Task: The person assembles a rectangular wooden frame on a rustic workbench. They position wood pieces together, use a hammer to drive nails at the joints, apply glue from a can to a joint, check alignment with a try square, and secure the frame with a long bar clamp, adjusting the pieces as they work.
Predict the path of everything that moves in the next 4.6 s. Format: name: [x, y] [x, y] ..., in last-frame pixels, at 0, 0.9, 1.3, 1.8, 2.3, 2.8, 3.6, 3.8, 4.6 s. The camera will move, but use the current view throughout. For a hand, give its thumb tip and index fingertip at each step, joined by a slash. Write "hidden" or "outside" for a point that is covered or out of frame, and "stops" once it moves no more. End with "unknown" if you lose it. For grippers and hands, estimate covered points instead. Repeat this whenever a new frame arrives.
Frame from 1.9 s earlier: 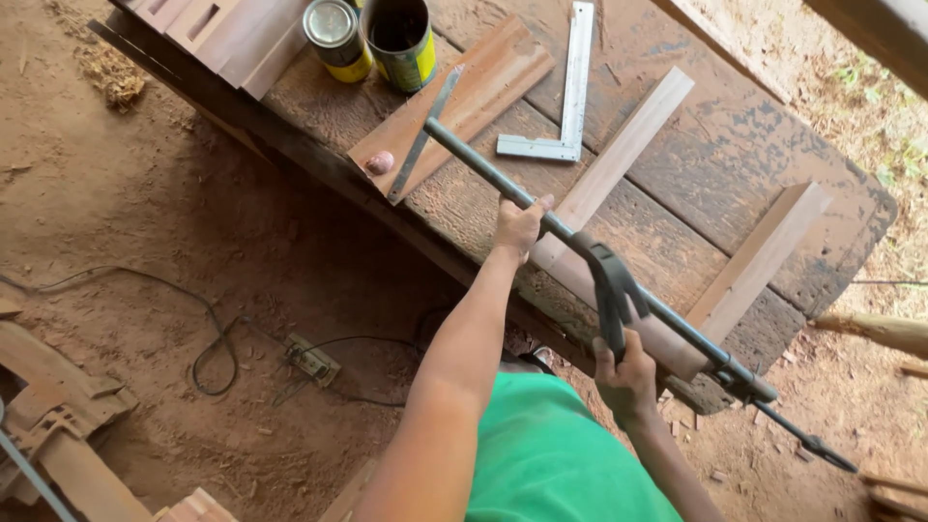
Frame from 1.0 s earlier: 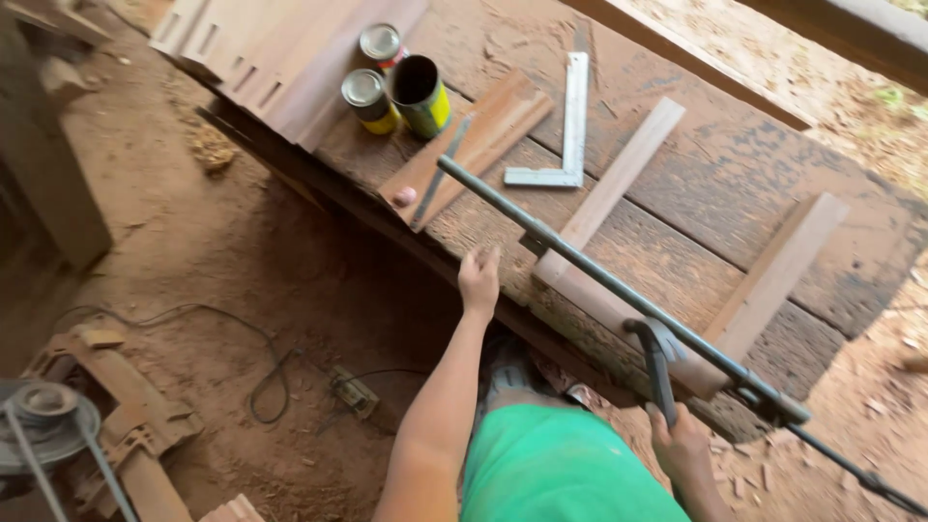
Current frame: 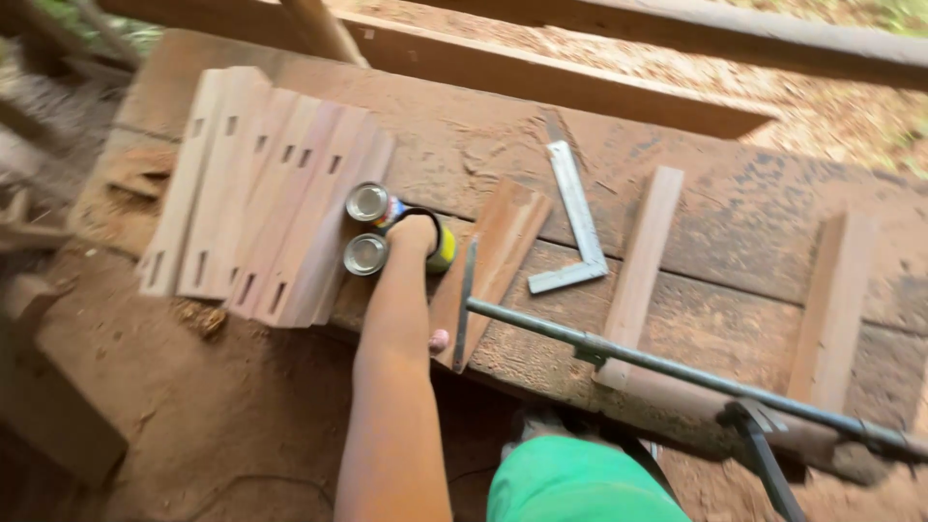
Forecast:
black claw hammer: [765, 459] [763, 506] [758, 499] [758, 500] [835, 513] [886, 507] [893, 511] [887, 503] [883, 499]
small nail: hidden hidden hidden hidden [649, 410] [795, 462] [812, 444] [805, 434] [795, 426]
left hand: [429, 232]/[424, 231] [425, 234]/[416, 234] [424, 238]/[414, 236] [397, 218]/[412, 210] [649, 423]/[652, 409] [800, 466]/[795, 459] [818, 448]/[815, 445] [806, 442]/[801, 432] [803, 432]/[790, 422]

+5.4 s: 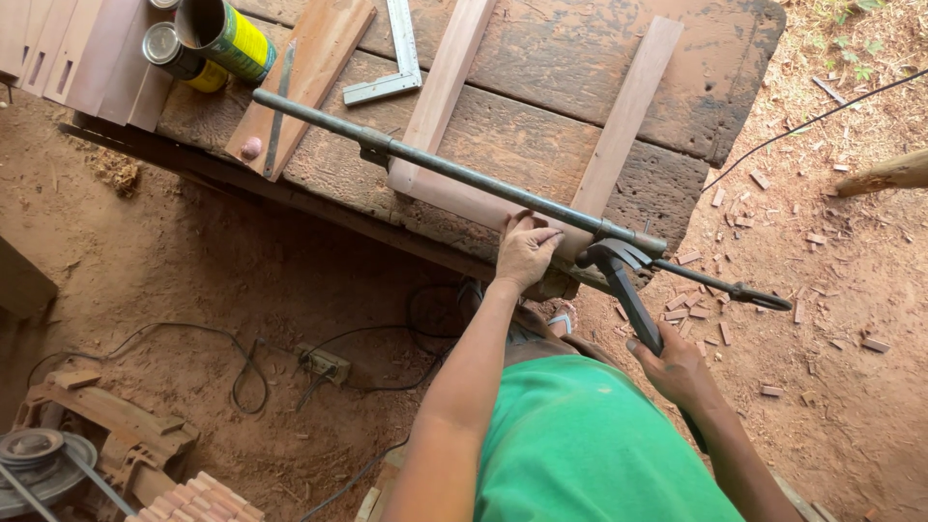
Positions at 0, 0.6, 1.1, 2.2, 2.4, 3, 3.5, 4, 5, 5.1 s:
black claw hammer: [634, 306] [631, 304] [639, 306] [666, 281] [703, 302] [753, 323] [719, 309] [691, 294] [650, 269] [736, 315]
left hand: [564, 238]/[560, 233] [565, 237]/[563, 232] [564, 234]/[562, 230] [524, 227]/[525, 211] [512, 226]/[491, 202] [516, 235]/[496, 209] [517, 234]/[497, 209] [518, 233]/[499, 209] [525, 233]/[507, 210] [525, 235]/[507, 212]
right hand: [628, 349]/[641, 344] [629, 352]/[640, 336] [636, 349]/[647, 329] [663, 337]/[670, 307] [680, 347]/[688, 322] [696, 344]/[707, 322] [683, 340]/[688, 341] [672, 336]/[682, 320] [641, 318]/[657, 313] [674, 334]/[685, 334]

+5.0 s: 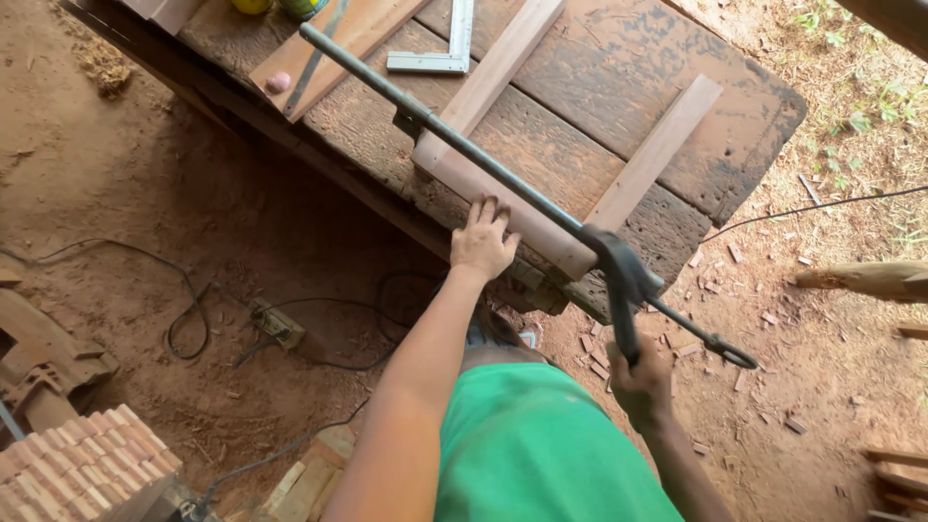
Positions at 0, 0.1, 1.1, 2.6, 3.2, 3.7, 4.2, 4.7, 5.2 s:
black claw hammer: [622, 307] [689, 369] [660, 344] [607, 304] [614, 309] [604, 311] [689, 307] [715, 161] [715, 161]
long metal bar clamp: [522, 190] [522, 190] [522, 190] [511, 180] [512, 183] [513, 181] [512, 186] [507, 177] [517, 194]
left hand: [518, 238]/[508, 211] [518, 240]/[507, 213] [515, 236]/[501, 209] [506, 213]/[531, 184] [503, 213]/[528, 192] [504, 212]/[527, 186] [497, 215]/[520, 184] [489, 214]/[520, 176] [518, 201]/[498, 180]
right hand: [600, 350]/[615, 350] [628, 372]/[637, 374] [634, 367]/[636, 368] [594, 345]/[607, 354] [606, 350]/[612, 362] [599, 349]/[608, 365] [669, 318]/[669, 313] [664, 234]/[682, 228] [749, 352]/[735, 350]

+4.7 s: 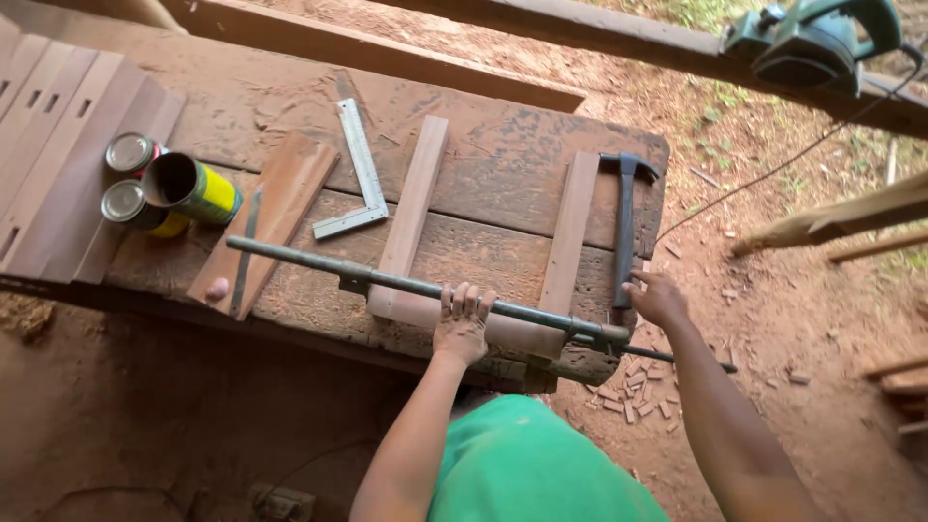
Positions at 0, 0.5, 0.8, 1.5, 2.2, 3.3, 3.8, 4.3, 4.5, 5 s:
black claw hammer: [626, 220] [626, 220] [626, 220] [626, 220] [626, 220] [626, 220] [624, 249] [593, 243] [489, 258] [339, 302]
long metal bar clamp: [478, 302] [494, 309] [497, 312] [497, 323] [504, 326] [633, 218] [654, 245] [673, 271] [661, 248] [647, 218]
left hand: [477, 337]/[489, 294] [497, 318]/[473, 307] [481, 309]/[472, 307] [469, 324]/[471, 313] [475, 326]/[473, 317] [611, 253]/[620, 217] [636, 324]/[609, 284] [587, 336]/[588, 318] [491, 366]/[490, 345] [388, 392]/[378, 376]
right hand: [629, 289]/[639, 275] [750, 362]/[738, 362] [731, 373]/[727, 363] [740, 392]/[731, 370] [734, 398]/[746, 395] [644, 379]/[656, 356] unknown

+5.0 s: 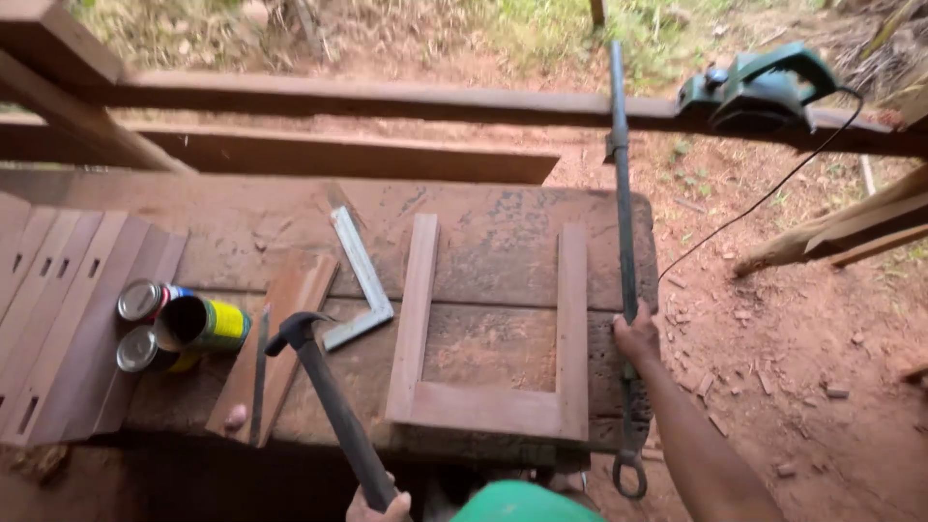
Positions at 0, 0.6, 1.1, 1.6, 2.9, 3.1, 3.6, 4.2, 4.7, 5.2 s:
black claw hammer: [336, 410] [359, 360] [680, 508] outside [453, 330] [446, 330] [461, 363] stops
long metal bar clamp: [628, 276] [649, 305] stops
thin steel knife blade: [260, 374] [260, 374] [260, 374] [260, 374] [252, 368] [258, 367] [255, 368] [454, 428] [521, 505] [541, 476]
left hand: [403, 497]/[390, 480] [390, 481]/[389, 460] [522, 503]/[524, 463] [477, 441]/[481, 392] [265, 431]/[272, 449] [265, 432]/[273, 446] [259, 430]/[263, 441] [399, 484]/[398, 460] [418, 426]/[413, 383] [418, 425]/[412, 383]
right hand: [621, 320]/[641, 302] [533, 353]/[528, 339] [651, 517]/[654, 508] outside [441, 381]/[466, 361] [428, 390]/[450, 370] [405, 421]/[425, 400] [451, 456]/[450, 446] outside/[541, 513] [554, 513]/[560, 492]

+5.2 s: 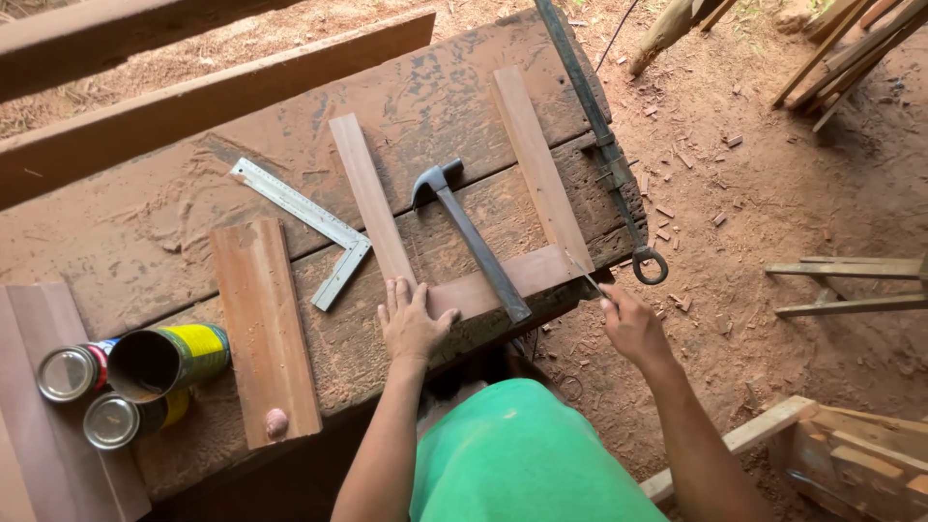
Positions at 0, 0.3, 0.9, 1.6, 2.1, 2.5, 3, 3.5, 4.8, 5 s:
thin steel knife blade: [589, 280] [578, 270] [570, 278] [579, 289] [589, 289] [585, 290] [589, 290] [572, 296] [390, 334] [329, 380]
left hand: [454, 315]/[424, 286] [455, 313]/[425, 286] [454, 312]/[425, 284] [453, 309]/[425, 281] [454, 308]/[425, 280] [455, 308]/[426, 280] [453, 308]/[424, 281] [394, 322]/[384, 307] [424, 381]/[418, 361] [347, 425]/[344, 407]
right hand: [603, 306]/[597, 290] [609, 296]/[595, 282] [604, 297]/[588, 292] [615, 311]/[602, 300] [611, 315]/[599, 298] [601, 319]/[592, 301] [606, 315]/[596, 299] [596, 316]/[589, 299] [416, 340]/[413, 331] [400, 371]/[392, 348]

